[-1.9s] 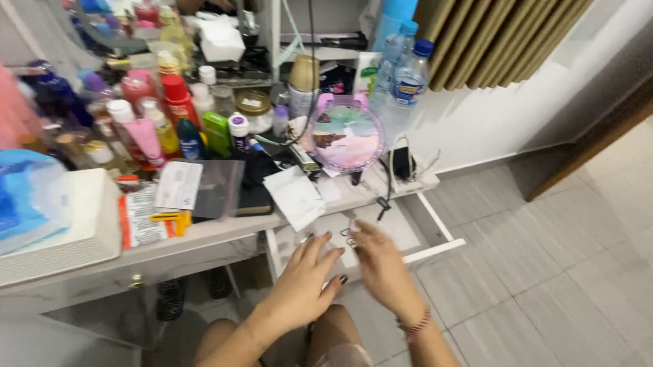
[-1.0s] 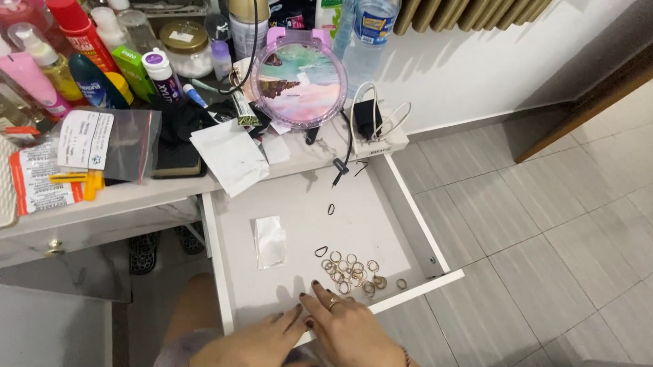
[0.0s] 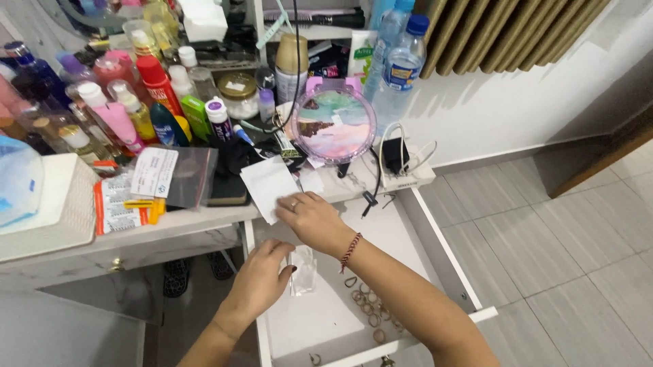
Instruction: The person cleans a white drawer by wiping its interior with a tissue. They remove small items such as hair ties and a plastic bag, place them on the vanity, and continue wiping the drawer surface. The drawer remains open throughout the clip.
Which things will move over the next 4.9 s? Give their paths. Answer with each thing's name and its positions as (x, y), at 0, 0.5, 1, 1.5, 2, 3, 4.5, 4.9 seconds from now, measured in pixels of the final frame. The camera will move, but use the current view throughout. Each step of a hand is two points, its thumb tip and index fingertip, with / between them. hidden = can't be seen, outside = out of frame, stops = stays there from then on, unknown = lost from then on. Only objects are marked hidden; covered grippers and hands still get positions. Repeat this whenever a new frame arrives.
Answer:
white tissue: (271, 188) (314, 115) (265, 136) stops
clear zip bag with red seal: (311, 181) (311, 181) (307, 187) (317, 174) (341, 200) (336, 282) (341, 253) (337, 262)
small light blue packet: hidden (295, 191) (291, 203) (284, 194) (279, 188) stops
left hand: (289, 265)/(294, 248) (296, 203)/(294, 188) (281, 212)/(285, 210) (282, 205)/(280, 192) (290, 209)/(291, 185) (331, 279)/(339, 281) (331, 264)/(325, 269) (342, 280)/(347, 232)
right hand: (287, 216)/(276, 210) (332, 128)/(322, 120) (316, 191)/(309, 191) (328, 165)/(322, 161) (358, 206)/(374, 163) (345, 285)/(343, 272) (359, 255)/(350, 256) (347, 262)/(335, 252)

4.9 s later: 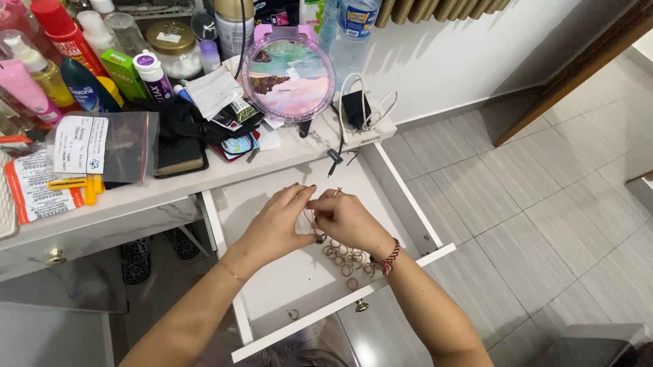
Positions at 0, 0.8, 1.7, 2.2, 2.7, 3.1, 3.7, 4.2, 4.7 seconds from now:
clear zip bag with red seal: (307, 221) (296, 221) (300, 228) (301, 231) (310, 243) (305, 240) (303, 233) stops
black hair tie: hidden (323, 200) (313, 215) hidden hidden hidden hidden hidden hidden
left hand: (313, 238)/(315, 189) (300, 238)/(301, 196) (303, 245)/(305, 208) (308, 249)/(309, 209) (313, 265)/(318, 225) (311, 260)/(314, 220) (313, 252)/(308, 210) stops
right hand: (317, 219)/(304, 211) (330, 205)/(323, 204) (318, 223)/(315, 219) (335, 230)/(327, 222) (333, 266)/(321, 257) (329, 239)/(323, 232) (324, 259)/(326, 244) (330, 245)/(322, 243) (337, 219)/(333, 218)

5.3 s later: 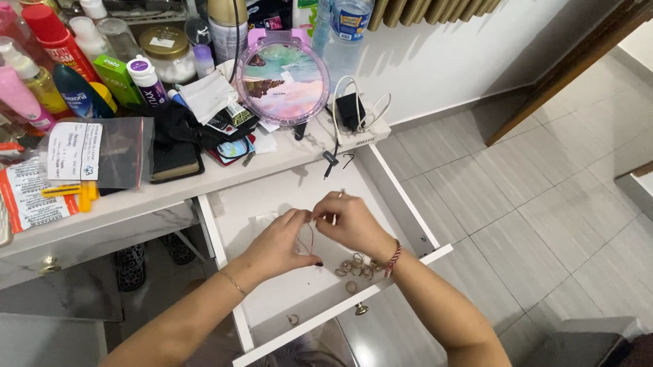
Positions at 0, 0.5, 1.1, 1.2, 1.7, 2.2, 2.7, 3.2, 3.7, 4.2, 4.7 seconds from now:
bunch of gold rings: (358, 267) (358, 267) (358, 267) (358, 267) (358, 267) (358, 267) (358, 267) (342, 263) (340, 275) stops
right hand: (318, 223)/(313, 218) (351, 280)/(337, 276) (316, 239)/(306, 238) (312, 238)/(300, 233) (330, 221)/(319, 215) (331, 220)/(323, 212) (372, 275)/(360, 244) (344, 259)/(344, 254) (307, 234)/(298, 228) (332, 264)/(326, 254) (331, 230)/(323, 227)

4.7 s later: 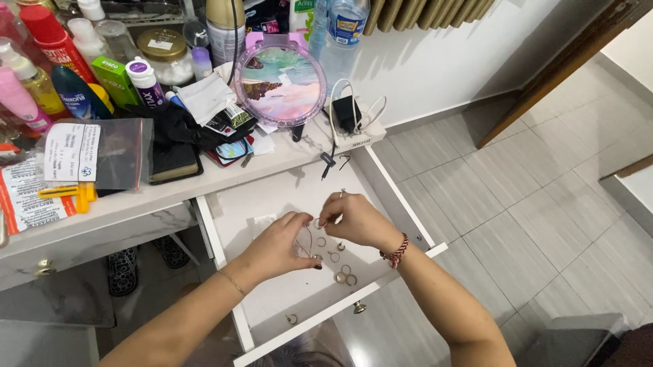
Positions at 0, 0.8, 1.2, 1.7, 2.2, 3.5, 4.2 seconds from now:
right hand: (330, 228)/(322, 226) (337, 258)/(330, 253) (327, 239)/(321, 237) (327, 240)/(323, 238) (326, 215)/(318, 216) (343, 230)/(340, 229) (329, 264)/(325, 264)

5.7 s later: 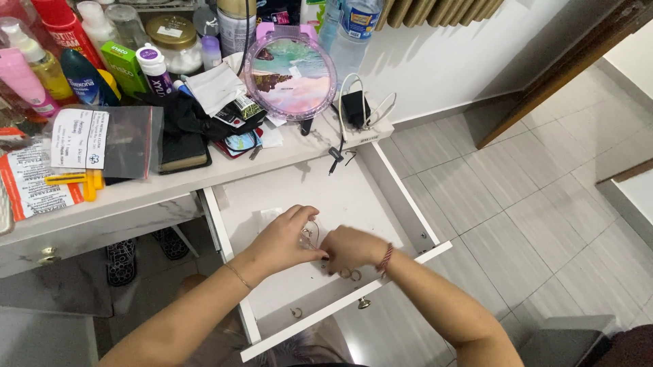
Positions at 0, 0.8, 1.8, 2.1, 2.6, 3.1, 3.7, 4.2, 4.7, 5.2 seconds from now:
clear zip bag with red seal: (309, 236) (309, 239) (310, 239) (311, 241) (311, 241) (310, 241) (311, 242) (311, 236) (322, 220) (318, 250)
bunch of gold rings: (349, 273) (349, 273) (308, 242) (309, 243) (309, 243) (308, 243) (309, 244) (310, 237) (323, 222) (319, 253)
left hand: (320, 257)/(315, 214) (320, 259)/(317, 216) (320, 262)/(319, 219) (319, 263)/(319, 220) (319, 264)/(320, 221) (321, 265)/(319, 221) (320, 265)/(320, 222) (322, 259)/(317, 216) (325, 237)/(321, 209) (317, 251)/(321, 244)
right hand: (331, 273)/(325, 267) (348, 260)/(345, 249) (360, 257)/(354, 258) (357, 264)/(351, 264) (358, 264)/(352, 265) (353, 284)/(349, 287) (342, 253)/(339, 255) (325, 221)/(321, 210) (334, 220)/(329, 209) (323, 251)/(323, 253)

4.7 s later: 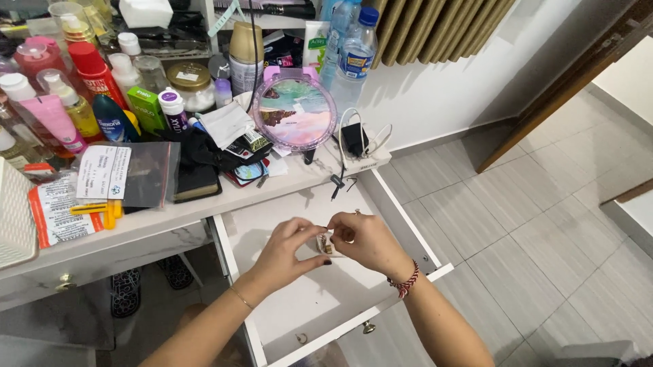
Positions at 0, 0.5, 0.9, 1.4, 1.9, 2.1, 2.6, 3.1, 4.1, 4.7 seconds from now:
clear zip bag with red seal: (324, 243) (322, 272) (320, 287) (314, 280) (310, 291) (306, 296) (296, 301) (304, 276) (268, 131) (280, 152)
shiny clear plastic pouch: hidden hidden hidden hidden hidden hidden hidden (274, 232) (303, 167) (312, 164)
bunch of gold rings: (325, 245) (322, 275) (320, 290) (314, 282) (306, 291) (303, 294) (296, 302) (305, 277) hidden hidden
left hand: (328, 258)/(324, 232) (320, 273)/(325, 266) (316, 283)/(319, 283) (303, 277)/(300, 278) (305, 288)/(303, 294) (312, 300)/(306, 300) (308, 303)/(305, 301) (298, 274)/(297, 275) (280, 145)/(283, 125) (287, 163)/(286, 155)
right hand: (336, 242)/(331, 231) (326, 272)/(326, 274) (327, 287)/(325, 287) (334, 275)/(331, 274) (320, 289)/(308, 289) (282, 237)/(270, 232) (249, 240)/(228, 215) (289, 238)/(273, 219) (307, 174)/(311, 162) (298, 242)/(289, 238)

